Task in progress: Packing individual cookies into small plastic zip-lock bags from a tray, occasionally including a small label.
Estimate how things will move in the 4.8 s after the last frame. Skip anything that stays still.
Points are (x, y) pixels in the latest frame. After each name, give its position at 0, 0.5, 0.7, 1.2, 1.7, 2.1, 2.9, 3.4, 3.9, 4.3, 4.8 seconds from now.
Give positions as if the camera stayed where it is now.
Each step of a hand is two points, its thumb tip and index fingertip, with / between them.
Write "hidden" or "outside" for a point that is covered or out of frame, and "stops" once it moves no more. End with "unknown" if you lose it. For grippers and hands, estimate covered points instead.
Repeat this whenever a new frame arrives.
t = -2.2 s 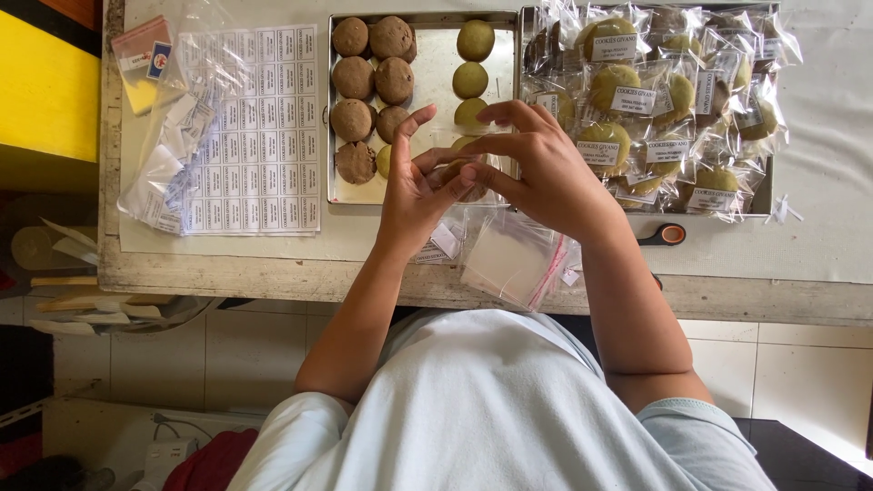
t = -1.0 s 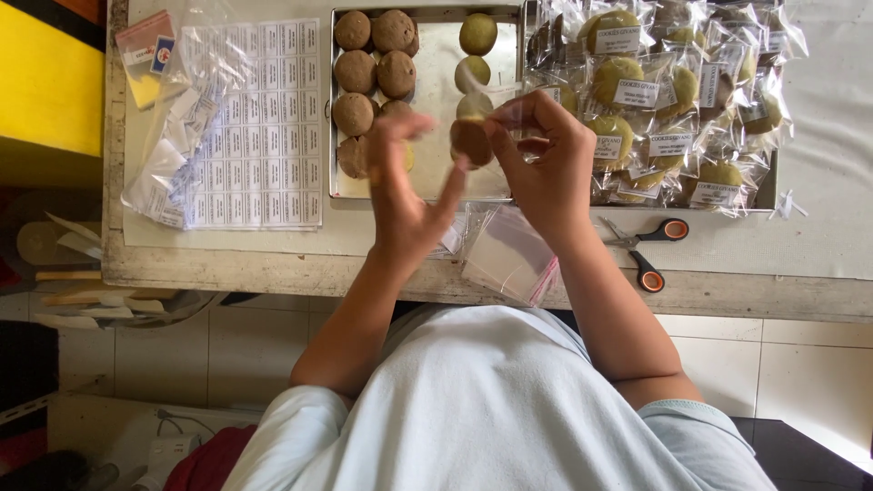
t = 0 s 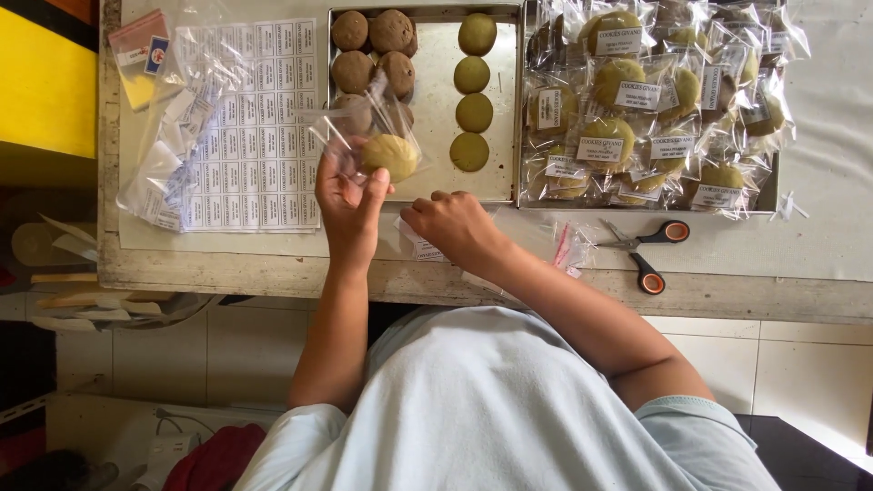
green cookie: (390, 157) (411, 161) (408, 161) (393, 157) (460, 188) (486, 204) (495, 209) (494, 201) (493, 201) (496, 198) (483, 173)
small clear plastic bag: (368, 136) (387, 139) (387, 140) (372, 136) (464, 170) (489, 184) (492, 183) (494, 178) (498, 179) (498, 181) (481, 159)
small white printed label: hidden hidden hidden (452, 195) (526, 91) (488, 169) (498, 199) (497, 199) (495, 203) (496, 215) (482, 195)
left hand: (383, 172)/(363, 141) (403, 176)/(388, 143) (405, 179)/(388, 145) (388, 173)/(371, 139) (458, 206)/(450, 182) (480, 219)/(474, 192) (485, 216)/(492, 187) (484, 218)/(491, 180) (479, 219)/(493, 180) (480, 217)/(492, 174) (457, 174)/(466, 153)
right hand: (430, 217)/(421, 221) (434, 218)/(426, 224) (429, 216)/(422, 222) (439, 202)/(433, 195) (540, 87)/(547, 71) (511, 158)/(511, 152) (530, 123)/(492, 125) (542, 138)/(498, 124) (539, 147)/(496, 141) (510, 167)/(564, 202) (502, 169)/(526, 121)

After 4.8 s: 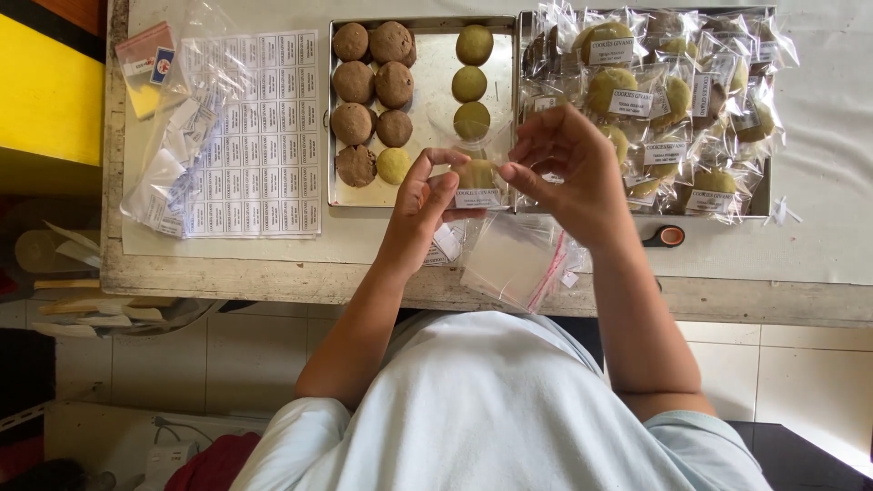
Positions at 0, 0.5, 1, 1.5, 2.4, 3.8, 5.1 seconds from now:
green cookie: (477, 177) (481, 174) (482, 178) (497, 183) (501, 171) (493, 176) (758, 113)
small clear plastic bag: (476, 164) (483, 163) (486, 157) (492, 157) (498, 156) (490, 178) (759, 107)
small white printed label: (477, 199) (481, 193) (485, 195) (497, 199) (501, 185) (494, 189) (758, 105)
left hand: (452, 178)/(462, 158) (449, 176)/(448, 180) (451, 175)/(443, 173) (462, 181)/(474, 174) (472, 170)/(475, 163) (490, 206)/(449, 140) (452, 213)/(448, 184)
right hand: (496, 174)/(520, 127) (513, 155)/(526, 158) (529, 154)/(563, 136) (536, 158)/(528, 153) (527, 161)/(542, 155) (497, 190)/(534, 148) (763, 108)/(786, 116)

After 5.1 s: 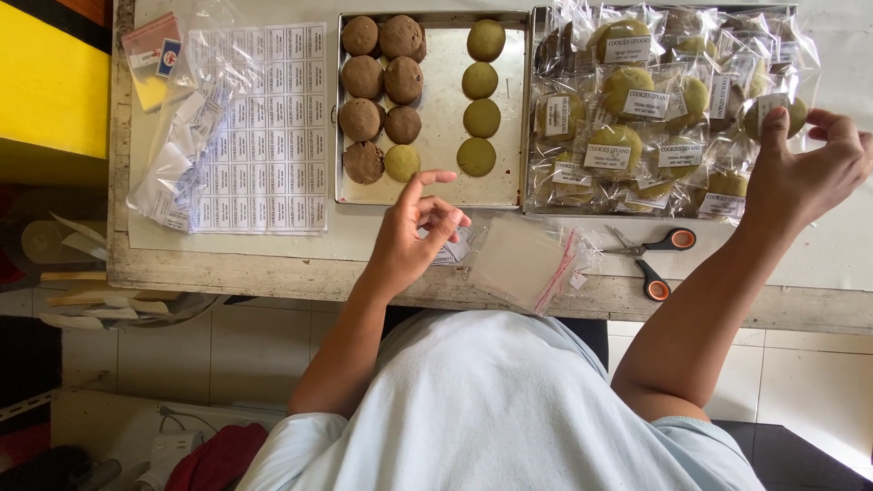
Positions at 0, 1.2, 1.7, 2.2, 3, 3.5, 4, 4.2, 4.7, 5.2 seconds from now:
small clear plastic bag: hidden (507, 249) (495, 198) (493, 230) (339, 169) (302, 176) (301, 175) (301, 175) (372, 184) (418, 196)
brown chocolate cookie: (363, 162) (363, 162) (363, 162) (363, 162) (363, 162) (363, 162) (351, 167) (349, 175) (378, 176) (463, 161)
left hand: (459, 214)/(455, 184) (494, 225)/(487, 224) (464, 208)/(443, 188) (487, 238)/(490, 198) (349, 176)/(295, 145) (302, 179)/(244, 157) (300, 180)/(241, 160) (301, 182)/(245, 160) (378, 194)/(329, 154) (434, 200)/(401, 157)
right hand: (779, 110)/(802, 119) (586, 176)/(597, 159) (536, 207)/(554, 172) (500, 220)/(503, 176) (403, 177)/(415, 140) (392, 172)/(390, 137) (361, 188)/(355, 140) (358, 192)/(352, 180) (365, 178)/(368, 172) (479, 155)/(496, 137)

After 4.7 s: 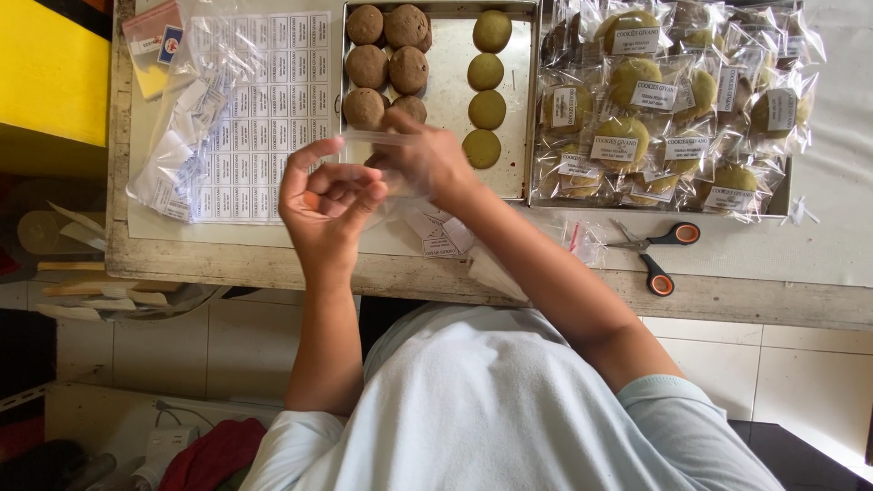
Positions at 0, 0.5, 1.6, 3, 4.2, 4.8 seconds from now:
small clear plastic bag: (382, 175) (430, 187) (447, 201) (459, 177) (441, 128) (338, 126)
brown chocolate cookie: (389, 166) (485, 147) (487, 167) (462, 201) hidden (363, 148)
left hand: (389, 184)/(339, 143) (446, 191)/(413, 146) (453, 198)/(420, 146) (441, 159)/(437, 155) (483, 178)/(444, 152) (364, 162)/(330, 140)
right hand: (372, 169)/(376, 163) (494, 145)/(510, 127) (487, 159)/(500, 142) (488, 104)/(492, 105) (440, 152)/(452, 153) (412, 235)/(425, 213)

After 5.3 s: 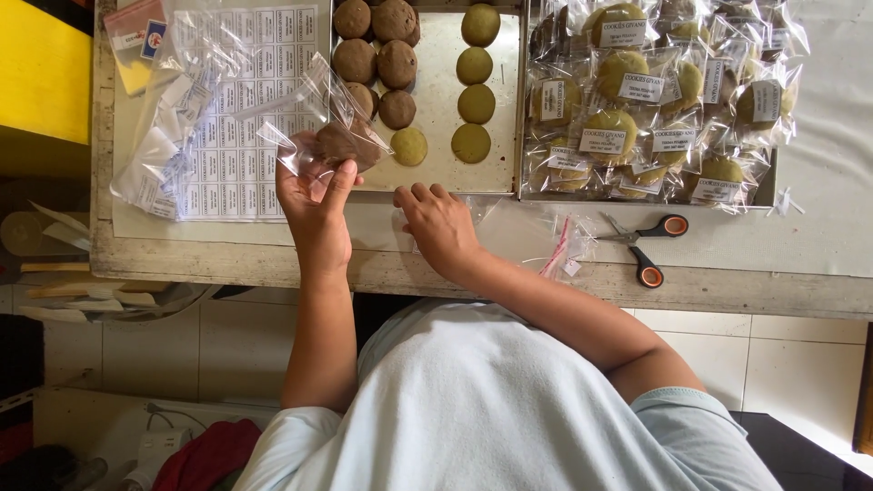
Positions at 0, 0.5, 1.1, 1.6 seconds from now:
small clear plastic bag: (327, 125) (328, 126) (509, 243) (500, 235)
brown chocolate cookie: (348, 146) (348, 147) (514, 250) (498, 239)
small white printed label: hidden (448, 185) (520, 171) (555, 151)
left hand: (353, 161)/(316, 137) (353, 164)/(318, 140) (503, 264)/(510, 235) (490, 251)/(494, 227)
right hand: (409, 228)/(404, 208) (454, 197)/(449, 203) (540, 169)/(593, 142) (573, 146)/(567, 136)

